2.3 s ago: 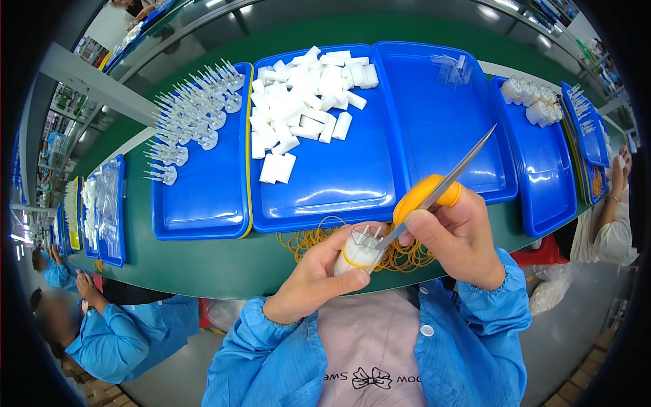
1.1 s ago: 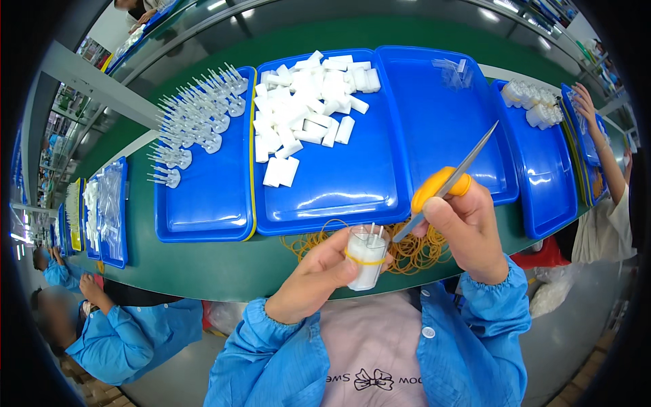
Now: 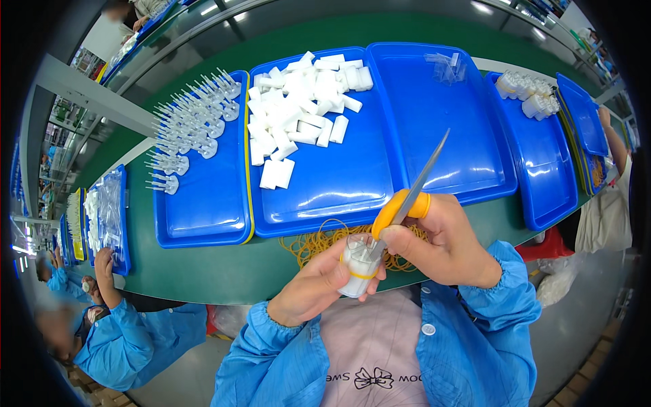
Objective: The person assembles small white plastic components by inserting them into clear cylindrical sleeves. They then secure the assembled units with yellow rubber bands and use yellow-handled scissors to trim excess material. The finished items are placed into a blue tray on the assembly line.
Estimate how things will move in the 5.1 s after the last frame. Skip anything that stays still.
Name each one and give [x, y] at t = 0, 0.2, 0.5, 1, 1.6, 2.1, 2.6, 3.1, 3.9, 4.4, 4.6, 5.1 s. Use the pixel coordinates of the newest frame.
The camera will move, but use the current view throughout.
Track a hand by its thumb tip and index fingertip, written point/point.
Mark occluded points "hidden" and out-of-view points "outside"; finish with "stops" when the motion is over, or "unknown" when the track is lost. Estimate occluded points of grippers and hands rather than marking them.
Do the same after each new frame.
white cylindrical assembly with yellow rubber band: [359, 269] [347, 267] [346, 262] [345, 262] [374, 257] [387, 261] [393, 256] [397, 255] [393, 251] [377, 239] stops
metal tweezers: [413, 193] [437, 188] [449, 191] [521, 204] [509, 220] [497, 233] stops
left hand: [336, 257]/[382, 244] [315, 229]/[381, 248] [328, 222]/[379, 233] [326, 225]/[372, 225] [342, 211]/[401, 223] [371, 233]/[400, 231] [383, 238]/[405, 225] [393, 255]/[404, 222] [393, 253]/[405, 223] [376, 235]/[383, 212] [375, 237]/[382, 212] [390, 251]/[376, 206]
right hand: [389, 231]/[380, 225] [412, 215]/[400, 213] [430, 211]/[417, 207] [504, 208]/[500, 203] [428, 286]/[448, 218] [388, 290]/[393, 237] [390, 286]/[397, 224] [393, 287]/[404, 224] [392, 284]/[404, 222] [394, 291]/[422, 214] [377, 279]/[407, 236] [388, 270]/[415, 232]

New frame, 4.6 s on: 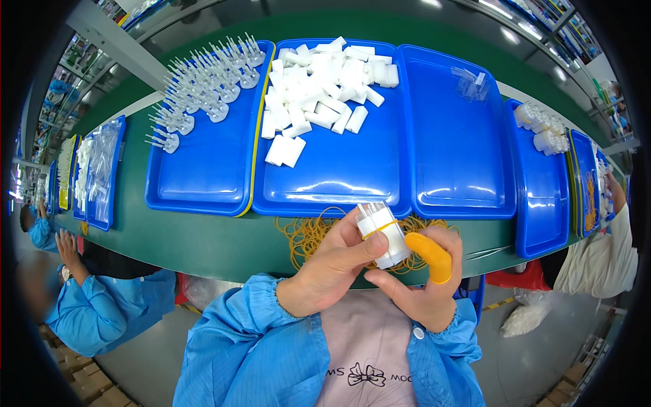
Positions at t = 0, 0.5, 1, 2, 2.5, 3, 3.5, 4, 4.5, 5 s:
white cylindrical assembly with yellow rubber band: [384, 236] [384, 233] [394, 236] [361, 219] [369, 232] [376, 248] [377, 248] [376, 249] [381, 253] [383, 264]
metal tweezers: [488, 251] [488, 251] [488, 251] [510, 242] [520, 237] [458, 215] [473, 221] [453, 244] [475, 229] [478, 259]
left hand: [381, 233]/[387, 209] [394, 249]/[384, 202] [399, 261]/[389, 190] [370, 236]/[374, 194] [387, 258]/[382, 201] [395, 271]/[395, 219] [397, 270]/[394, 223] [392, 275]/[387, 219] [388, 271]/[397, 221] [392, 285]/[405, 237]
right hand: [371, 275]/[411, 237] [384, 268]/[419, 234] [401, 266]/[423, 227] [501, 254]/[504, 248] [502, 234]/[499, 227] [434, 229]/[425, 220] [451, 228]/[441, 218] [423, 246]/[423, 235] [447, 236]/[439, 225] [428, 266]/[425, 260]

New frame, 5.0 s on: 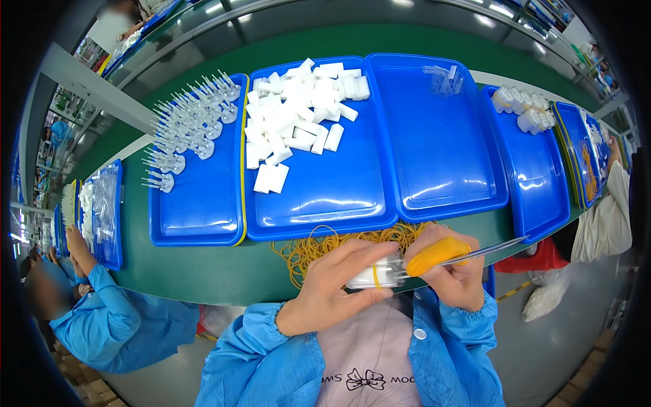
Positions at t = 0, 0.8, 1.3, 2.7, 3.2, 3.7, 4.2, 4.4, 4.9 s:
white cylindrical assembly with yellow rubber band: [373, 274] [361, 267] [367, 269] [346, 264] [356, 267] [361, 267] [368, 264] [373, 262] [374, 274]
metal tweezers: [465, 256] [479, 235] [464, 235] [473, 230] [474, 223] stops
left hand: [386, 292]/[391, 245] [353, 275]/[376, 238] [347, 251]/[388, 246] [329, 233]/[372, 246] [335, 236]/[386, 241] [324, 227]/[385, 236] [338, 231]/[390, 244] [347, 240]/[377, 229] [362, 267]/[378, 239]
right hand: [414, 270]/[410, 265] [451, 246]/[441, 239] [436, 246]/[425, 239] [465, 237]/[464, 229] [463, 252]/[469, 239] [449, 267]/[466, 234] [370, 293]/[381, 237] [372, 286]/[386, 239] [371, 304]/[385, 239]

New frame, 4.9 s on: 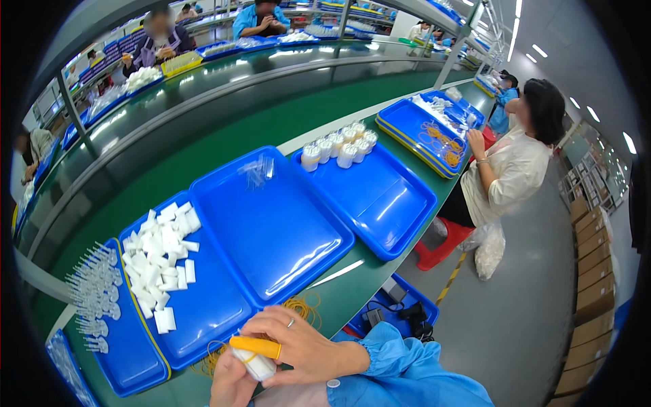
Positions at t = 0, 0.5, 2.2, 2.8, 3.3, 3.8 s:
white cylindrical assembly with yellow rubber band: [255, 361] [263, 354] hidden hidden [348, 149] [351, 154]
left hand: [239, 361]/[253, 334] [253, 368]/[252, 343] [160, 370]/[186, 361] [156, 372]/[183, 363] [153, 374]/[177, 366] [157, 367]/[183, 359]
right hand: [268, 382]/[240, 336] [275, 371]/[255, 341] unknown

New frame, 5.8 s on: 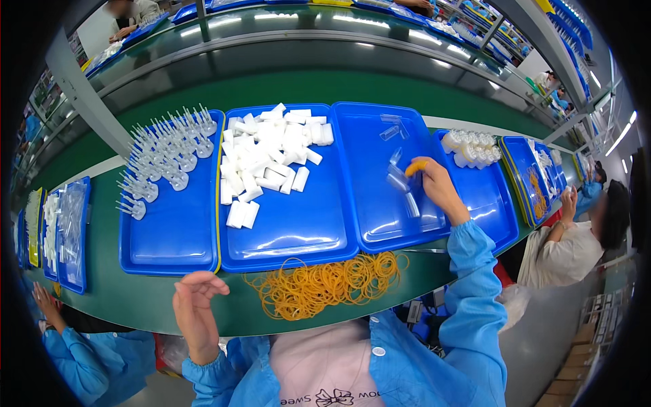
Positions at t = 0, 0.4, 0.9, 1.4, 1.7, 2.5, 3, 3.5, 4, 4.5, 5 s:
pronged plastic base: hidden hidden hidden hidden hidden [164, 183] [299, 293] [304, 295] [279, 273] [302, 275] [304, 272]
white plastic block: hidden hidden hidden hidden hidden [311, 211] [340, 229] [316, 284] [288, 260] [313, 266] [313, 261]
white plastic block: hidden hidden hidden hidden hidden [322, 214] [322, 214] [322, 214] [317, 212] [317, 214] [309, 227]
white plastic block: [235, 214] [235, 214] [235, 214] [237, 216] [243, 226] stops
bunch of clear plastic pieces: [400, 180] [392, 208] stops
left hand: [174, 282]/[209, 276] [175, 281]/[212, 276] [181, 278]/[218, 273] [174, 293]/[211, 281] [167, 273]/[187, 260] [171, 194]/[165, 182] [291, 304]/[292, 286] [299, 302]/[297, 284] [274, 281]/[271, 266] [296, 288]/[299, 278] [297, 286]/[308, 275]
right hand: [427, 175]/[410, 171] [423, 166]/[406, 153] [391, 178]/[375, 163] [275, 225]/[252, 221] [316, 233]/[294, 229] [312, 207]/[308, 194] [350, 213]/[339, 205] [324, 268]/[318, 264] [325, 212]/[307, 202] [319, 208]/[307, 197] [316, 227]/[301, 214]

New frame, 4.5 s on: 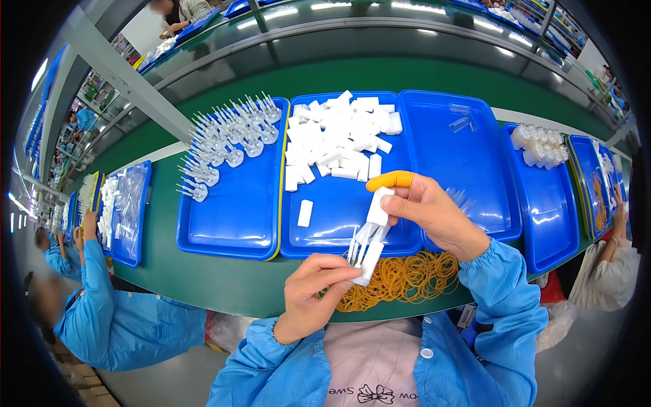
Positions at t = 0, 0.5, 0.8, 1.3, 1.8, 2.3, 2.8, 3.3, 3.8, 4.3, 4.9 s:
pronged plastic base: [359, 269] [361, 265] [366, 278] [358, 268] [334, 260] [360, 267] [363, 275] [333, 268] [313, 262] [331, 276] [338, 281]
white plastic block: [371, 259] [372, 255] [381, 271] [370, 256] [347, 248] [372, 257] [380, 267] [349, 255] [327, 253] [345, 264] [350, 270]
white plastic block: [380, 207] [371, 220] [385, 247] [362, 251] [342, 246] [364, 253] [372, 262] [342, 251] [321, 248] [340, 261] [343, 267]
white plastic block: [381, 233] [381, 233] [381, 233] [380, 231] [386, 210] [377, 225] [367, 256] [336, 246] [313, 243] [330, 256] [331, 262]
white plastic block: [365, 232] [365, 232] [365, 232] [365, 232] [365, 232] [365, 232] [365, 232] [365, 232] [355, 226] [358, 196] [346, 239]
few clear plastic pieces: [462, 119] [462, 119] [462, 119] [462, 119] [462, 119] [462, 119] [462, 119] [459, 150] [454, 187] stops
left hand: [351, 281]/[356, 271] [352, 278]/[365, 269] [346, 294]/[366, 283] [345, 278]/[345, 261] [329, 268]/[330, 253] [350, 278]/[360, 270] [350, 286]/[351, 269] [333, 277]/[326, 259] [307, 269]/[305, 253] [323, 282]/[323, 271] [332, 292]/[337, 281]
right hand: [383, 201]/[371, 188] [378, 221]/[364, 205] [384, 235]/[384, 228] [377, 231]/[376, 230] [384, 212]/[383, 202] [378, 205]/[370, 205] [391, 225]/[380, 207] [462, 144]/[456, 132] [358, 222]/[370, 206] [362, 181]/[348, 177] [351, 223]/[345, 224]

